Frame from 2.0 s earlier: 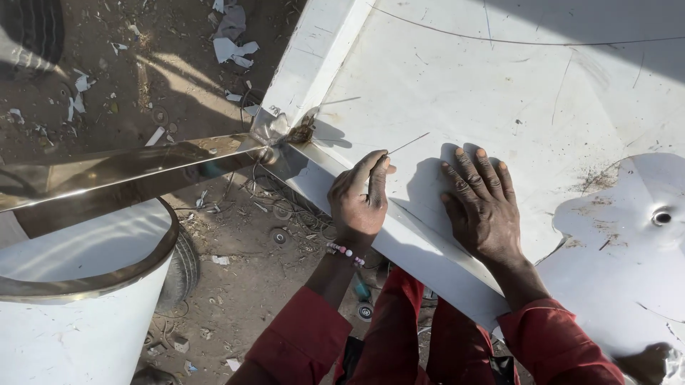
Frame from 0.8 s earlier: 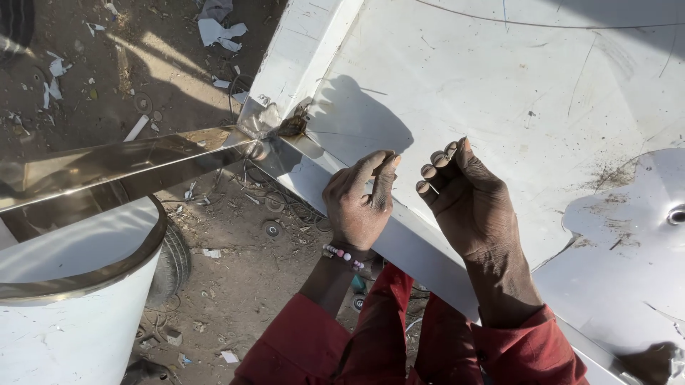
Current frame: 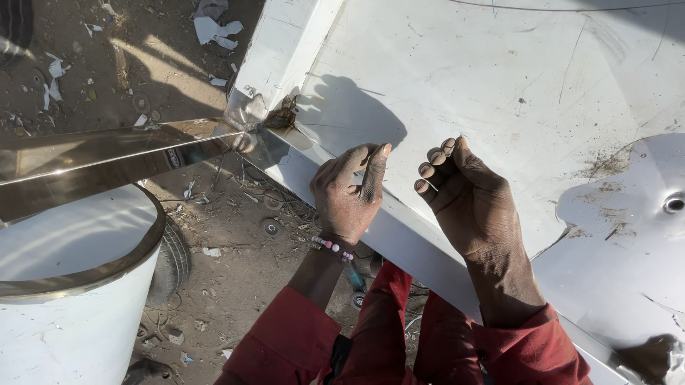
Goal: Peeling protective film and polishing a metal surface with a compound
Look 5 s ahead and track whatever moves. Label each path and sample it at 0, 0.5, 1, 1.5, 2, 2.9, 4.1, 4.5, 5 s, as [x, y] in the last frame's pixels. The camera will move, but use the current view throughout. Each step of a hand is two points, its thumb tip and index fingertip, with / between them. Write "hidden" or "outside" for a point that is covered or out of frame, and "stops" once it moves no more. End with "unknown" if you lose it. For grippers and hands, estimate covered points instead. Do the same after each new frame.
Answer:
thin metal rod: [430, 183] [438, 144] [377, 117] [351, 114] [363, 119] [373, 123] [384, 117] [383, 124] [381, 118]
left hand: [390, 150]/[384, 150] [398, 156]/[383, 149] [368, 143]/[362, 137] [337, 148]/[339, 141] [350, 152]/[351, 149] [356, 154]/[356, 148] [371, 145]/[369, 144] [369, 146]/[365, 140] [371, 139]/[367, 145]
right hand: [456, 145]/[444, 148] [442, 142]/[426, 146] [414, 124]/[411, 105] [338, 114]/[331, 69] outside [613, 59]/outside [546, 126]/[611, 83] [495, 117]/[552, 71] [567, 204]/[631, 175]

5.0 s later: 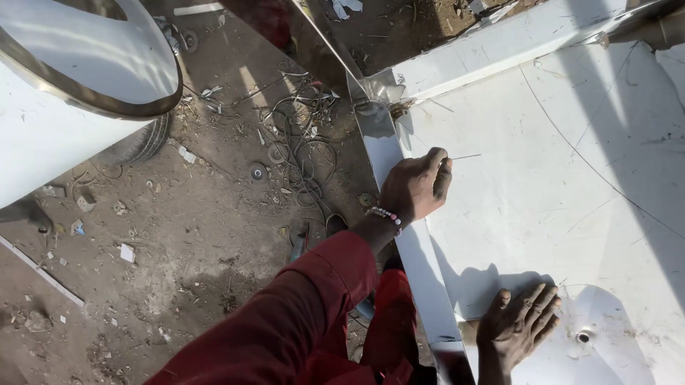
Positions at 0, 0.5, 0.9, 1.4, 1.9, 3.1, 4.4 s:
thin metal rod: [463, 157] [428, 182] hidden hidden hidden hidden hidden
left hand: [445, 165]/[439, 167] [407, 192]/[405, 186] [221, 245]/[228, 248] [171, 170]/[170, 172] [135, 10]/[133, 12] outside outside
right hand: [522, 294]/[567, 301] [520, 264]/[558, 273] [330, 246]/[346, 225] [271, 158]/[285, 153] [269, 29]/[282, 34] outside outside

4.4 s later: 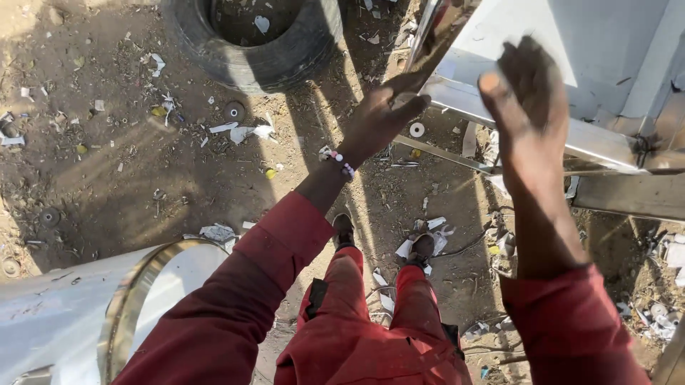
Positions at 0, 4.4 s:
left hand: [423, 106]/[417, 91] outside

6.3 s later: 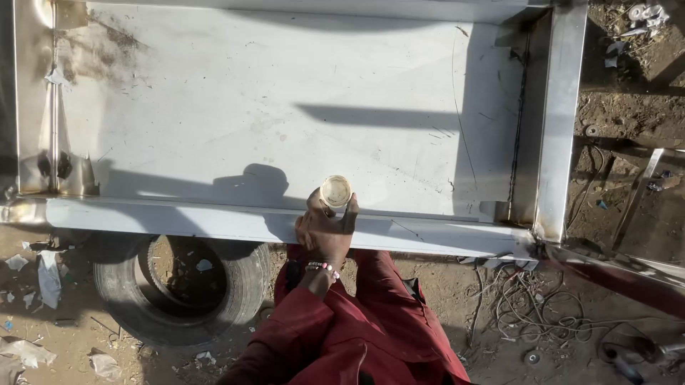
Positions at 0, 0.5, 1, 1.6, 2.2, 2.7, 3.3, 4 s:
small round cup of polishing compound: [335, 192] [343, 216] [300, 200] [279, 206] [277, 213] stops
left hand: [354, 199]/[325, 193] [359, 222]/[332, 214] [317, 207]/[288, 201] [296, 213]/[265, 205] [294, 217]/[266, 210] stops

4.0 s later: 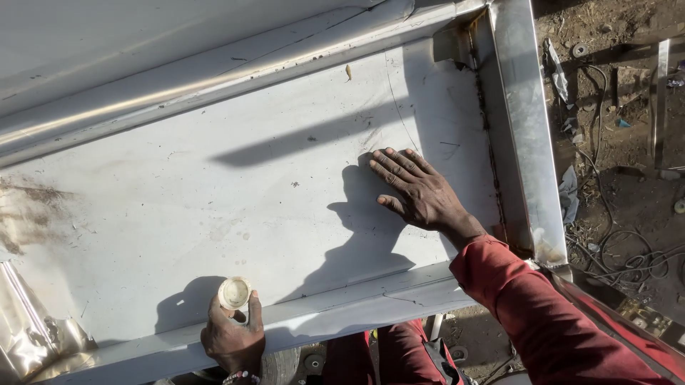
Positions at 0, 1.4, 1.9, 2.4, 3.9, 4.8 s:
small round cup of polishing compound: [234, 293] [232, 287] [232, 289] [234, 293] [85, 330] [72, 332]
left hand: [254, 295]/[219, 295] [253, 289]/[218, 291] [251, 290]/[216, 293] [254, 292]/[225, 297] [109, 324]/[65, 339] [94, 325]/[56, 343]
right hand: [387, 180]/[393, 140] [477, 264]/[497, 245] [516, 276]/[509, 264] [418, 222]/[457, 210] [19, 220]/[7, 189] [40, 233]/[35, 200]

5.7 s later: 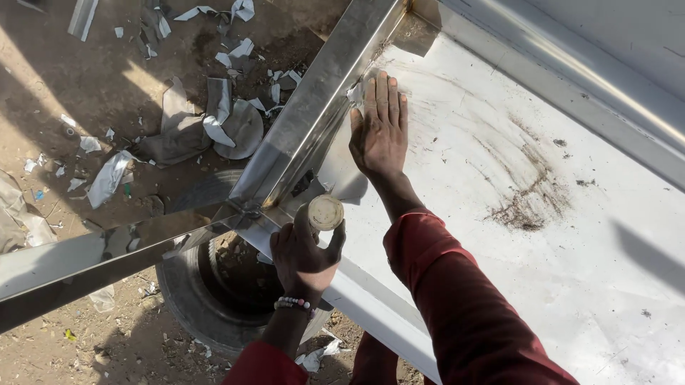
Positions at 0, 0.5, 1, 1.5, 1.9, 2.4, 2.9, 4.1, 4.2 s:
small round cup of polishing compound: [324, 213] [324, 209] [322, 210] [322, 207] [315, 206] [307, 202] [304, 203] [323, 209] [322, 209]
left hand: [343, 219]/[311, 206] [339, 220]/[307, 203] [339, 217]/[306, 205] [341, 213]/[312, 218] [333, 216]/[303, 203] [322, 211]/[294, 218] [319, 211]/[290, 210] [340, 221]/[304, 202] [339, 223]/[304, 204]
right hand: [359, 113]/[378, 82] [424, 211]/[442, 179] [402, 99]/[427, 70] [472, 154]/[511, 133] [479, 178]/[515, 157] [595, 248]/[633, 234] [674, 300]/outside [385, 57]/[391, 40] [378, 53]/[374, 40]

